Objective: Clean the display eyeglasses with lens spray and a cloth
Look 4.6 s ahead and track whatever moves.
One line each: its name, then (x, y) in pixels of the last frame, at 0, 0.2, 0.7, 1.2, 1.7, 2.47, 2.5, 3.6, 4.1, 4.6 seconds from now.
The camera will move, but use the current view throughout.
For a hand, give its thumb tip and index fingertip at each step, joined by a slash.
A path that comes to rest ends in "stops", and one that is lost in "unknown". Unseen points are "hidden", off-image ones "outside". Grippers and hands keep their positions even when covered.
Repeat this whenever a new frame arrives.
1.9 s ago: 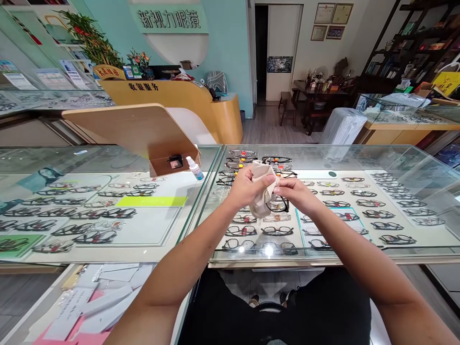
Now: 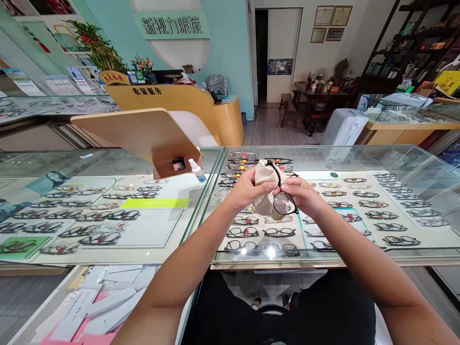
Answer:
beige cleaning cloth: (264, 188) (263, 192) (264, 188) (250, 190) (253, 118) (241, 118) (241, 119) (196, 92) (202, 97) (208, 100)
round black eyeglasses: (280, 190) (278, 194) (284, 181) (288, 169) (299, 108) (293, 114) (292, 115) (262, 62) (267, 62) (267, 69)
left hand: (282, 188)/(270, 179) (282, 181)/(269, 181) (255, 158)/(262, 169) (259, 160)/(248, 176) (292, 129)/(274, 73) (285, 133)/(272, 67) (286, 134)/(273, 67) (256, 97)/(208, 44) (251, 94)/(221, 54) (252, 94)/(229, 68)
right hand: (280, 187)/(275, 194) (276, 191)/(273, 199) (286, 178)/(281, 186) (293, 169)/(288, 175) (300, 108)/(292, 132) (293, 106)/(288, 137) (293, 106)/(289, 137) (296, 97)/(313, 41) (300, 93)/(317, 45) (301, 102)/(315, 52)

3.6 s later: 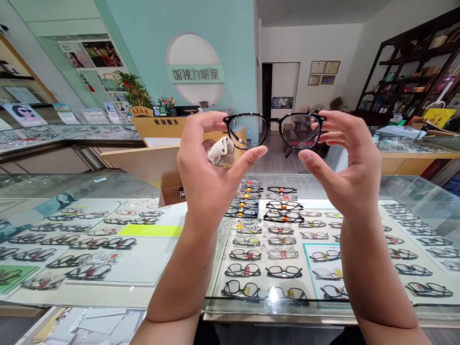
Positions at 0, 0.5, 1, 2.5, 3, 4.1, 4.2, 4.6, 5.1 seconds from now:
beige cleaning cloth: (221, 150) (224, 153) (228, 153) (230, 153) (230, 153) stops
left hand: (269, 154)/(233, 116) (265, 151)/(242, 120) (265, 150)/(246, 128) (270, 149)/(246, 136) (268, 151)/(244, 136) (269, 151)/(244, 127) (268, 150)/(244, 125) stops
right hand: (302, 153)/(315, 114) (306, 150)/(317, 116) (307, 156)/(316, 121) (304, 150)/(307, 124) (302, 152)/(306, 122) (302, 151)/(305, 121) (301, 152)/(306, 120) (301, 151)/(307, 117) (302, 151)/(316, 110)

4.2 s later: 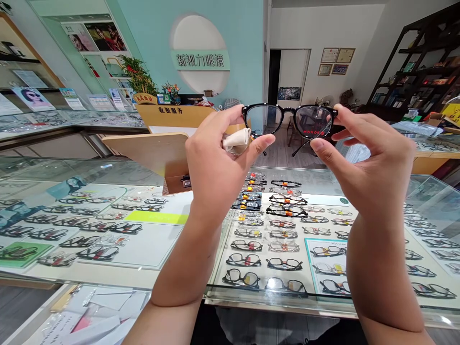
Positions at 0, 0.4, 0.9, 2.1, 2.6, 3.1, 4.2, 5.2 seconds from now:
round black eyeglasses: (289, 118) (289, 118) (290, 116) (284, 113) (288, 115) (294, 116) (295, 115) (299, 121)
left hand: (278, 138)/(252, 110) (280, 140)/(251, 108) (283, 141)/(250, 106) (277, 142)/(243, 97) (273, 140)/(239, 99) (274, 149)/(238, 99) (283, 147)/(247, 105) (283, 149)/(251, 104)
right hand: (316, 141)/(323, 105) (315, 140)/(326, 100) (317, 141)/(337, 92) (336, 134)/(337, 95) (338, 132)/(337, 98) (333, 133)/(337, 103) (346, 128)/(345, 100) (367, 122)/(365, 102)

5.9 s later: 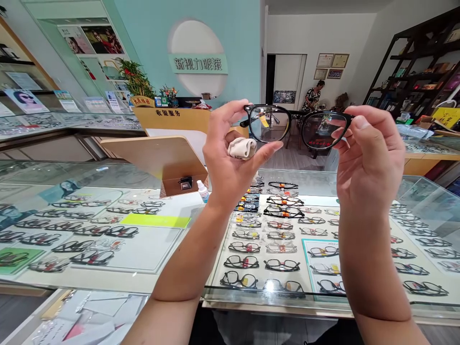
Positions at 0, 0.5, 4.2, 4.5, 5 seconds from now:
beige cleaning cloth: (241, 148) (242, 153) (248, 188) (262, 211) (254, 202)
round black eyeglasses: (296, 126) (297, 127) (293, 115) (305, 123) (320, 108)
left hand: (285, 155)/(247, 105) (287, 163)/(240, 112) (243, 106)/(240, 132) (278, 117)/(289, 150) (285, 131)/(285, 164)
right hand: (352, 123)/(352, 113) (346, 123)/(341, 119) (373, 138)/(362, 104) (302, 153)/(296, 138) (313, 153)/(299, 138)

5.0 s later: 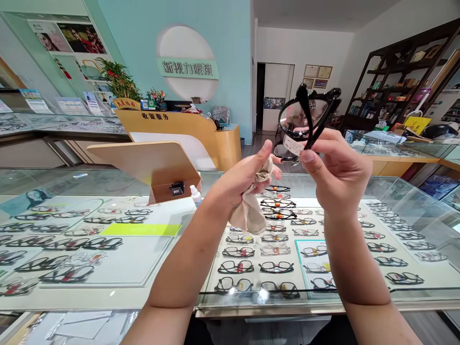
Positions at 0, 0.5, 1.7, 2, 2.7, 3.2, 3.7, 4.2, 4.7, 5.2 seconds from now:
beige cleaning cloth: (251, 203) (211, 175) (276, 196) (281, 203) (282, 206) (282, 208) (240, 182) (210, 184) (230, 174) (251, 168)
round black eyeglasses: (307, 120) (271, 174) (273, 227) (275, 226) stops
black eyeglasses with orange tag: (278, 215) (278, 215) (278, 215) (278, 215) (287, 212) (291, 210) (267, 158) hidden (227, 130) (289, 131)
left hand: (278, 138)/(278, 167) (243, 136)/(227, 156) (276, 202)/(271, 202) (275, 206)/(273, 205) (276, 211)/(276, 210) (276, 210)/(276, 212) (268, 156)/(261, 160) (243, 137)/(235, 149) (262, 140)/(252, 152) (278, 157)/(269, 145)
right hand: (303, 158)/(291, 145) (278, 189)/(278, 186) (278, 232)/(279, 231) (278, 224)/(285, 228) (310, 191)/(310, 191) (321, 181)/(324, 198) (312, 185)/(325, 201) (271, 189)/(283, 202) (265, 156)/(265, 166) (293, 140)/(292, 154)

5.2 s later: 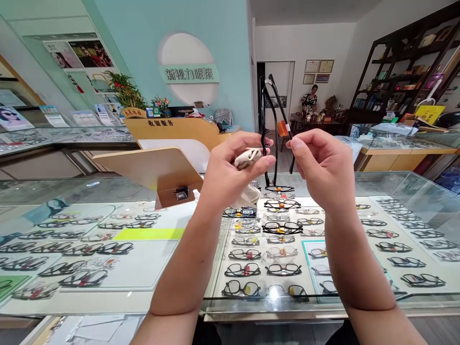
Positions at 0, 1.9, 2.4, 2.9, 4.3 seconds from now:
beige cleaning cloth: (248, 171) (258, 172) (198, 209) hidden (242, 198)
black eyeglasses with orange tag: (276, 132) (287, 134) (341, 123) (361, 124) (276, 161)
small lens spray bottle: (201, 201) (201, 201) (201, 201) (199, 200) (250, 161)
left hand: (276, 158)/(266, 146) (292, 174)/(262, 148) (189, 177)/(187, 179) (210, 200)/(202, 202) (249, 136)/(257, 170)
right hand: (291, 140)/(291, 154) (265, 151)/(266, 171) (297, 134)/(288, 140) (305, 135)/(291, 144) (273, 160)/(264, 180)

